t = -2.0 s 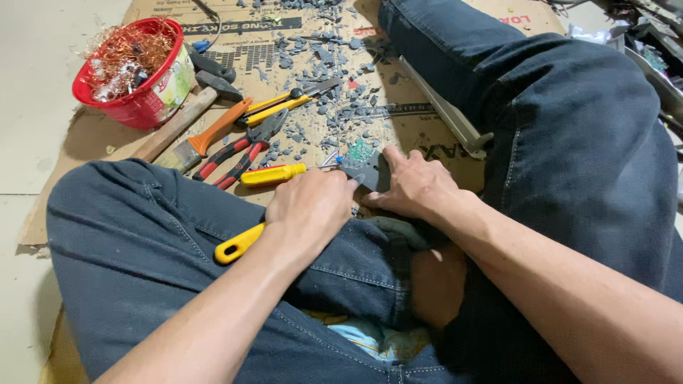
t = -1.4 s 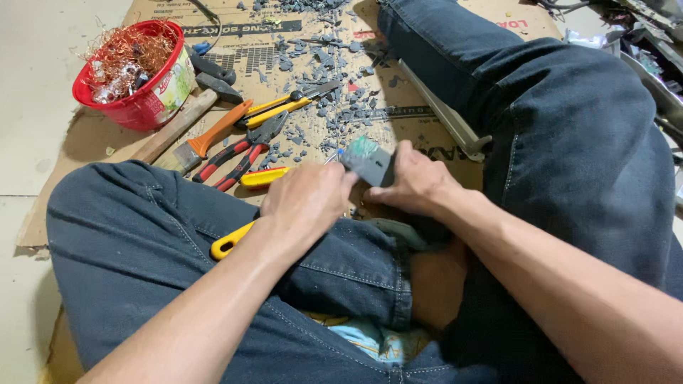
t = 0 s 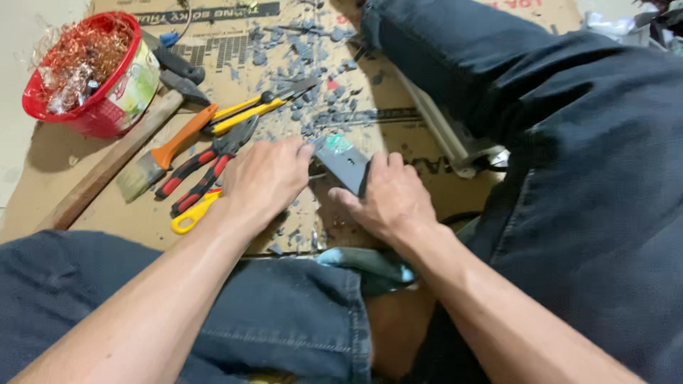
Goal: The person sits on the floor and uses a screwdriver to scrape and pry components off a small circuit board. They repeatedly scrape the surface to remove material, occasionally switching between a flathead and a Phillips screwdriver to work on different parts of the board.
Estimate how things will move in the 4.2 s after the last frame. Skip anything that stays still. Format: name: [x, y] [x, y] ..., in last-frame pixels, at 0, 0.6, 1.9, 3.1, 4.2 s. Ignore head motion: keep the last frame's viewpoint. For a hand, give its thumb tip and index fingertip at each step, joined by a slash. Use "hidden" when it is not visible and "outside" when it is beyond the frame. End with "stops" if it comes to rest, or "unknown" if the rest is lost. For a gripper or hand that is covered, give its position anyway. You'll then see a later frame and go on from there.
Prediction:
yellow-handled utility knife: [243, 190] [236, 197] [207, 218] [219, 229] [218, 233]
gray-coated green circuit board: [360, 174] [353, 179] [381, 192] [375, 196] [374, 196]
left hand: [309, 146]/[300, 163] [299, 160]/[302, 181] [278, 198]/[267, 217] [300, 208]/[282, 224] [300, 223]/[281, 231]
right hand: [331, 193]/[378, 173] [328, 203]/[370, 173] [373, 224]/[378, 174] [333, 222]/[359, 178] [338, 233]/[354, 181]

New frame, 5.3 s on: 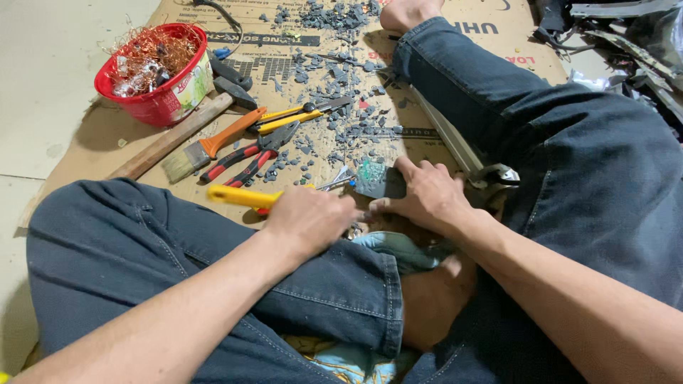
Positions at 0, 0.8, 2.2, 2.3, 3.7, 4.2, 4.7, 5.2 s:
yellow-handled utility knife: [282, 203] [264, 201] [262, 205] [281, 204] [267, 208] stops
gray-coated green circuit board: [403, 183] [393, 196] stops
left hand: [352, 211]/[337, 216] [337, 186]/[318, 200] [338, 189]/[315, 202] [353, 206]/[339, 213] [339, 186]/[318, 199] stops
right hand: [371, 206]/[397, 175] [351, 214]/[388, 187] [355, 214]/[392, 186] [360, 219]/[391, 185] [358, 222]/[392, 186] [358, 223]/[392, 185] [361, 220]/[391, 184] [356, 215]/[391, 184]

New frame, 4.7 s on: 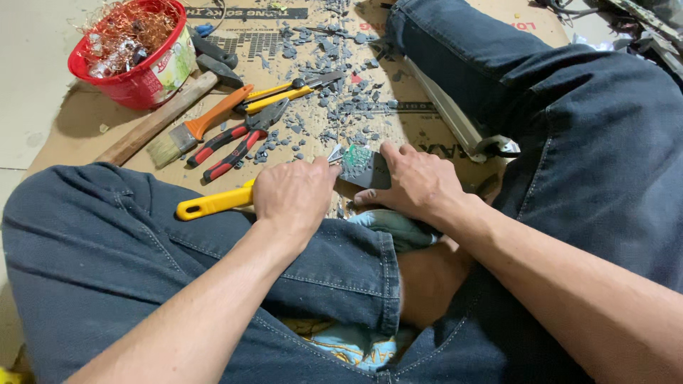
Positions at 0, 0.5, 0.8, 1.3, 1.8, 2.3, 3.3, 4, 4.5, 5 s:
yellow-handled utility knife: [261, 193] [259, 192] [263, 192] [257, 183] [257, 178] [257, 185] [254, 182] [256, 188] [265, 187] [258, 186]
left hand: [335, 167]/[315, 182] [330, 166]/[312, 181] [319, 174]/[320, 178] [313, 172]/[314, 178] [314, 176]/[320, 180] [333, 172]/[321, 182] [327, 170]/[312, 176] [330, 172]/[311, 182] [356, 179]/[329, 194] [335, 173]/[315, 187]
right hand: [355, 200]/[386, 162] [350, 195]/[386, 161] [352, 201]/[386, 162] [352, 199]/[383, 161] [356, 204]/[383, 163] [357, 193]/[364, 146] [352, 187]/[365, 151] [349, 189]/[376, 155] [358, 185]/[376, 153] [349, 197]/[371, 156]

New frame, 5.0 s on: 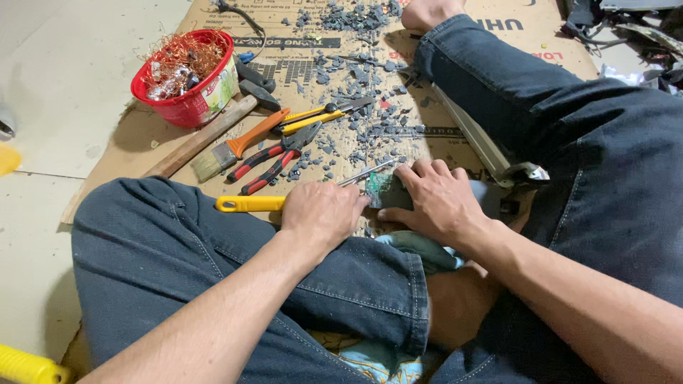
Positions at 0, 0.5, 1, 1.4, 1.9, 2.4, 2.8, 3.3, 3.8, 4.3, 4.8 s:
yellow-handled utility knife: [292, 203] [297, 198] [307, 204] [299, 201] [303, 197] [303, 196] [302, 199] [304, 200] [303, 199] [310, 204] [304, 200]
left hand: [365, 193]/[344, 206] [369, 189]/[351, 195] [390, 200]/[364, 207] [372, 192]/[353, 201] [376, 187]/[357, 195] [380, 175]/[359, 193] [375, 187]/[354, 200] [378, 190]/[356, 199] [375, 184]/[353, 199] [386, 195]/[363, 204] [375, 186]/[357, 201]
right hand: [378, 216]/[399, 179] [380, 209]/[403, 177] [390, 203]/[406, 172] [380, 216]/[399, 178] [382, 214]/[401, 176] [387, 202]/[406, 172] [381, 215]/[401, 179] [382, 211]/[401, 175] [387, 215]/[404, 173] [393, 215]/[409, 170] [404, 225]/[431, 187]

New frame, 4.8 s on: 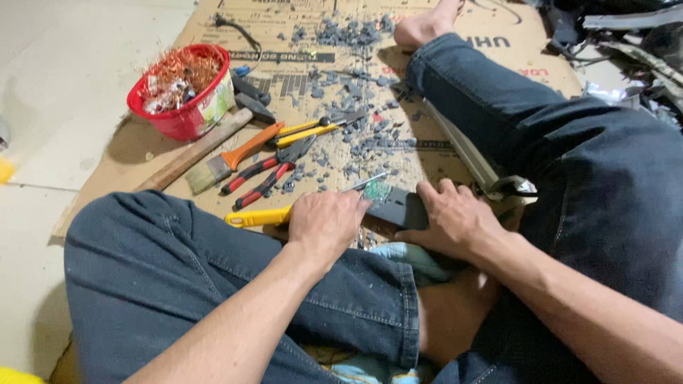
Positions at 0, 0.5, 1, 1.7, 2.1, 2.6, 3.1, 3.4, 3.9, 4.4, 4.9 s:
yellow-handled utility knife: [297, 213] [303, 208] [296, 203] [297, 197] [301, 204] [292, 203] [238, 137] [236, 113] [220, 44] [253, 99] [282, 172]
gray-coated green circuit board: [412, 211] [416, 203] [412, 200] [408, 200] [411, 202] [407, 200] [389, 186] [375, 182] [388, 172] [384, 181] [387, 159]
left hand: [367, 200]/[349, 214] [380, 187]/[359, 207] [357, 181]/[344, 199] [352, 168]/[345, 190] [361, 176]/[348, 193] [354, 180]/[345, 195] [314, 139]/[304, 147] [319, 119]/[311, 123] [306, 8]/[300, 34] [348, 84]/[338, 102] [332, 165]/[330, 176]
right hand: [396, 238]/[422, 200] [392, 221]/[428, 196] [391, 211]/[424, 203] [390, 204]/[421, 209] [390, 206]/[421, 206] [386, 214]/[420, 206] [373, 211]/[367, 171] [362, 195]/[357, 183] [302, 78]/[320, 87] [366, 219]/[393, 185] [373, 199]/[399, 165]

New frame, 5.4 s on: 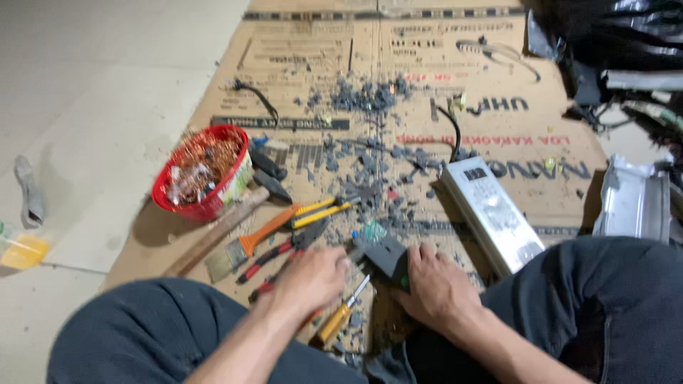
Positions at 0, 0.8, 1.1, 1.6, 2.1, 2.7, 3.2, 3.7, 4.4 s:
yellow-handled utility knife: [307, 282] [301, 279] [305, 278] [299, 280] [302, 272] [304, 278] [296, 287] [294, 292] [309, 285]
gray-coated green circuit board: [398, 260] [381, 263] [386, 264] [387, 267] [386, 260] [390, 273] [393, 278] [388, 270] [385, 269]
left hand: [347, 263]/[344, 281] [341, 270]/[349, 262] [331, 270]/[334, 266] [341, 268]/[336, 273] [342, 260]/[335, 269] [348, 257]/[338, 267] [345, 273]/[332, 278] [334, 277]/[330, 275] [342, 258]/[341, 257]
right hand: [391, 293]/[411, 263] [376, 293]/[400, 258] [373, 280]/[399, 257] [374, 288]/[400, 259] [373, 282]/[400, 255] [377, 291]/[401, 260] [383, 294]/[404, 261] [384, 294]/[404, 259] [374, 292]/[398, 256]

